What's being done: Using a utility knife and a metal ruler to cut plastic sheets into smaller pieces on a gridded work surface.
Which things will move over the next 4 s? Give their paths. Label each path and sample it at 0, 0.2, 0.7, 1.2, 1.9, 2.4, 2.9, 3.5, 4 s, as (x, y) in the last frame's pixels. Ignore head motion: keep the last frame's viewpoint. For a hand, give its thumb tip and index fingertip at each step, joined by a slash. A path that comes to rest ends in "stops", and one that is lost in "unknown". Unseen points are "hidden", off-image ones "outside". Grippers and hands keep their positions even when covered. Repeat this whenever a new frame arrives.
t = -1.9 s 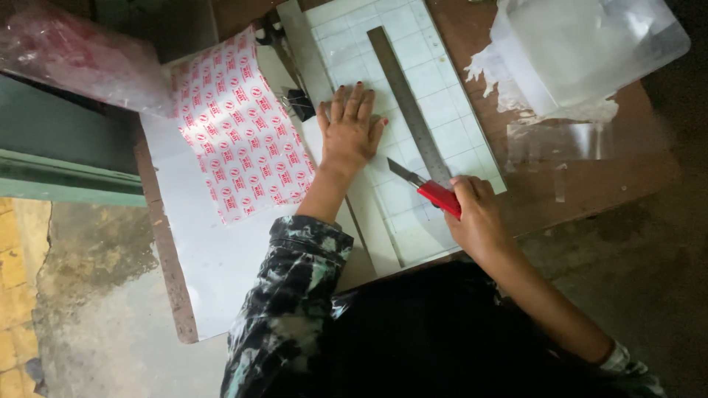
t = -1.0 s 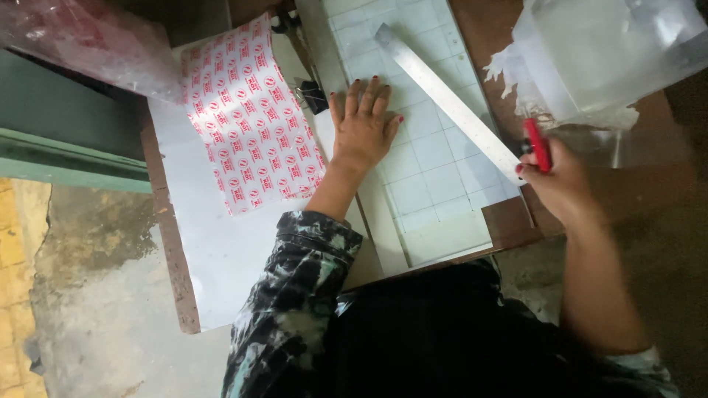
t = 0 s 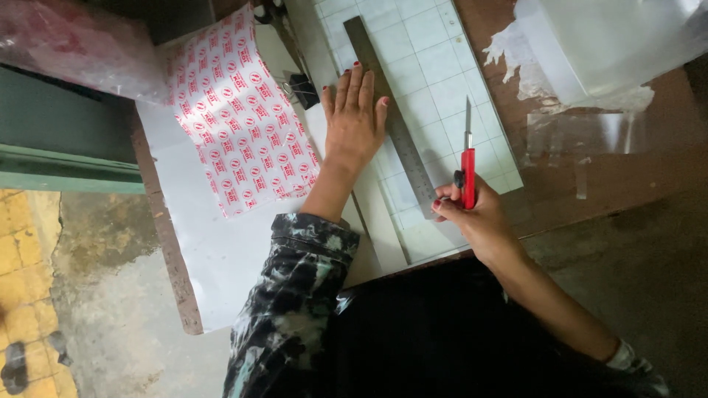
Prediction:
red utility knife: (468, 171) (463, 177) (464, 189) (460, 212) (420, 235) (424, 234) (535, 191) (481, 198) (493, 138)
left hand: (385, 100)/(368, 73) (385, 103)/(368, 74) (386, 106)/(369, 77) (386, 105)/(368, 76) (385, 105)/(371, 78) (386, 105)/(371, 79) (392, 121)/(370, 77) (392, 127)/(370, 77) (395, 135)/(370, 76)
right hand: (435, 205)/(453, 204) (434, 208)/(451, 205) (443, 216)/(455, 217) (461, 227)/(466, 226) (448, 244)/(427, 213) (450, 238)/(433, 213) (511, 207)/(513, 193) (475, 213)/(477, 200) (490, 168)/(492, 133)

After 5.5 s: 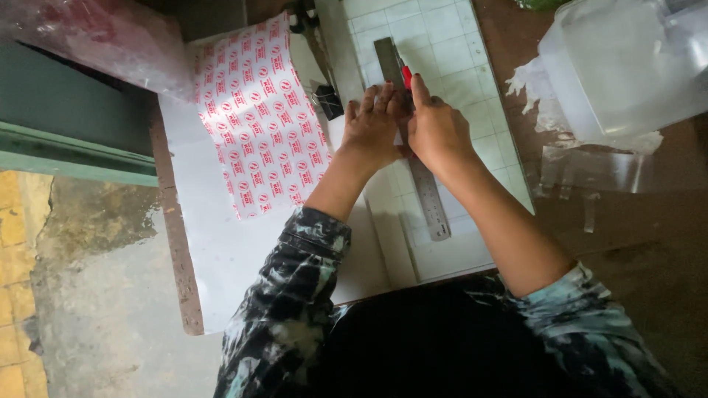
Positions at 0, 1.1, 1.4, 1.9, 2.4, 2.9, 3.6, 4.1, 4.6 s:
red utility knife: (407, 77) (456, 231) (471, 274) (466, 176) (407, 67) (408, 83) (441, 183) (466, 262) (517, 251)
left hand: (410, 152)/(397, 92) (420, 155)/(397, 94) (419, 155)/(396, 93) (419, 167)/(396, 95) (418, 164)/(397, 91) (416, 161)/(398, 91) (420, 164)/(396, 94) stops
right hand: (415, 118)/(418, 76) (465, 274)/(468, 233) (483, 328)/(483, 276) (477, 212)/(478, 171) (412, 101)/(417, 64) (406, 119)/(419, 85) (450, 225)/(450, 183) (481, 315)/(477, 267) (519, 288)/(532, 251)

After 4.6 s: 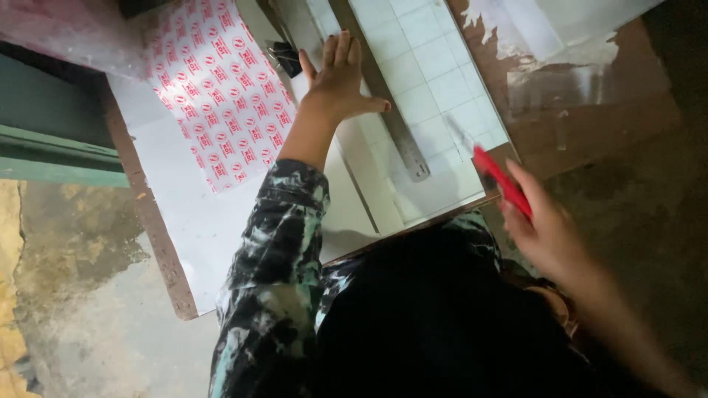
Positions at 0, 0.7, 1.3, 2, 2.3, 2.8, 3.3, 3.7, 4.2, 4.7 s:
red utility knife: (494, 175) (434, 85) (501, 72) (554, 107) (392, 147) (473, 108) (444, 98) (461, 84) (507, 74) (634, 76)
metal ruler: (376, 82) (376, 82) (376, 82) (376, 82) (383, 79) (408, 65) (402, 62) (412, 61) (429, 57) (475, 52)
clear plastic strip: hidden hidden hidden hidden (331, 87) (340, 77) (359, 64) (353, 88) (335, 140) (349, 145)
clear rectangular plastic sheet: hidden (421, 108) (464, 97) (612, 130) stops
left hand: (388, 111)/(353, 40) (387, 111)/(353, 42) (387, 112)/(353, 42) (354, 51)/(343, 25) (338, 28)/outside (326, 7)/outside (315, 34)/(319, 27) (299, 83)/(301, 77) (285, 130)/(281, 125) (280, 169)/(263, 146)
right hand: (501, 210)/(508, 173) (430, 125)/(438, 117) (494, 116)/(499, 107) (529, 126)/(559, 120) (407, 164)/(425, 142) (490, 139)/(499, 121) (461, 121)/(475, 103) (478, 119)/(488, 97) (502, 113)/(501, 101) (562, 119)/(574, 104)

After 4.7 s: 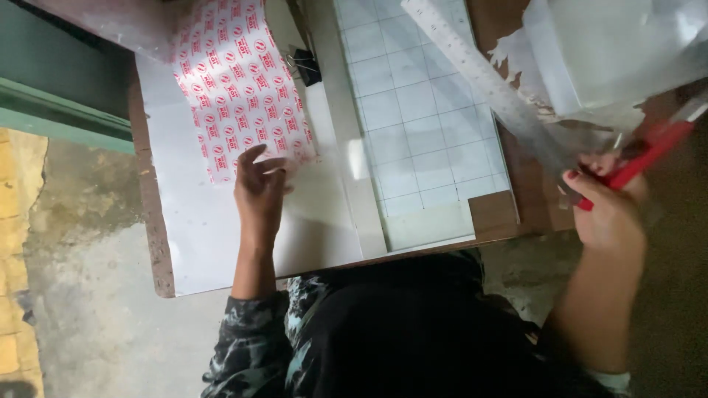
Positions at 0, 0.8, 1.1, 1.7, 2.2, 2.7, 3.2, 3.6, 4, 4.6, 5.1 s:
red utility knife: (650, 151) (679, 244) (687, 253) (686, 269) (617, 235) (552, 236) (530, 241) (522, 240) (517, 242) (499, 244) (511, 214)
metal ruler: (492, 94) (570, 115) (582, 118) (622, 130) (492, 149) (459, 168) (451, 171) (447, 175) stops
clear plastic strip: (352, 160) (397, 153) (403, 150) (389, 154) (373, 165) stops
left hand: (277, 173)/(264, 148) (393, 169)/(381, 159) (391, 141)/(400, 148) (396, 137)/(407, 124) (398, 140)/(410, 121) (425, 149)/(431, 118) (429, 155)/(427, 115) (435, 158)/(433, 118) (435, 155)/(431, 116) (435, 156)/(432, 117) (439, 161)/(431, 117)
right hand: (569, 179)/(584, 166) (626, 237)/(653, 230) (634, 243)/(669, 235) (654, 254)/(681, 250) (543, 259)/(542, 251) (492, 251)/(512, 253) (481, 256)/(504, 260) (478, 257)/(499, 259) (475, 258)/(496, 261) (463, 265)/(484, 264) (495, 238)/(504, 230)

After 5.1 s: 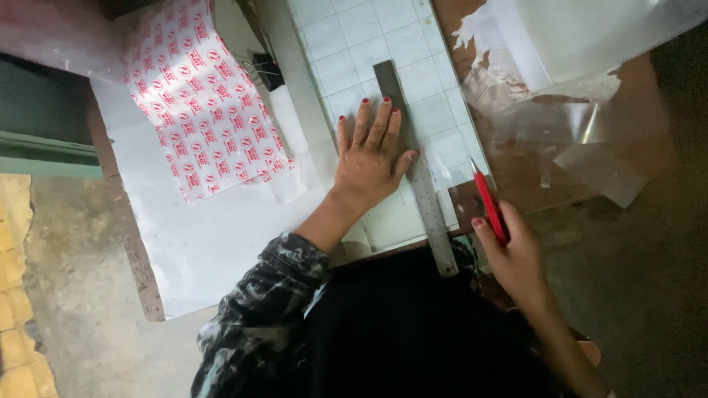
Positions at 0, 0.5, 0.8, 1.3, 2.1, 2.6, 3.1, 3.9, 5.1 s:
red utility knife: (488, 202) (431, 140) (428, 144) (433, 159) (441, 148) (427, 144) (439, 186) (423, 87) (653, 32)
small clear plastic piece: hidden hidden hidden hidden hidden hidden hidden (435, 147) (594, 60)
right hand: (474, 228)/(483, 219) (446, 175)/(438, 139) (443, 178)/(433, 144) (448, 200)/(437, 162) (451, 188)/(444, 150) (440, 181)/(431, 144) (456, 232)/(445, 189) (431, 133)/(445, 102) (582, 85)/(614, 67)

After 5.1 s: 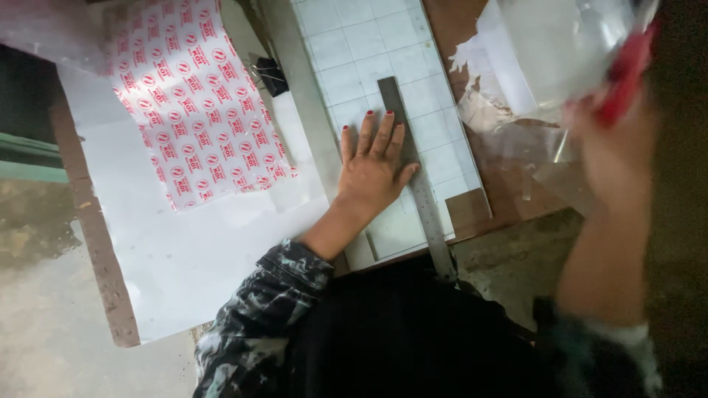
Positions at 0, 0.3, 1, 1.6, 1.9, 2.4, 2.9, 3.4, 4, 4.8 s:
red utility knife: (625, 75) (468, 246) (590, 251) (601, 259) (598, 258) (526, 258) (477, 248) (472, 247) (469, 246) (484, 207)
metal ruler: (418, 180) (418, 181) (541, 145) (552, 152) (544, 152) (459, 167) (415, 185) stops
clear plastic strip: (343, 180) (343, 180) (379, 167) (376, 162) (374, 163) (368, 167) (354, 174) stops
left hand: (414, 165)/(400, 126) (371, 157)/(365, 134) (374, 149)/(378, 155) (382, 139)/(391, 142) (383, 138)/(391, 141) (383, 135)/(388, 139) (401, 154)/(408, 123) (411, 160)/(405, 124) stops
right hand: (567, 114)/(592, 101) (458, 267)/(459, 262) (531, 264)/(550, 257) (539, 267)/(565, 264) (536, 265)/(560, 262) (489, 272)/(504, 272) (461, 269)/(468, 265) (455, 269)/(462, 263) (454, 270)/(462, 265) (475, 232)/(479, 218)

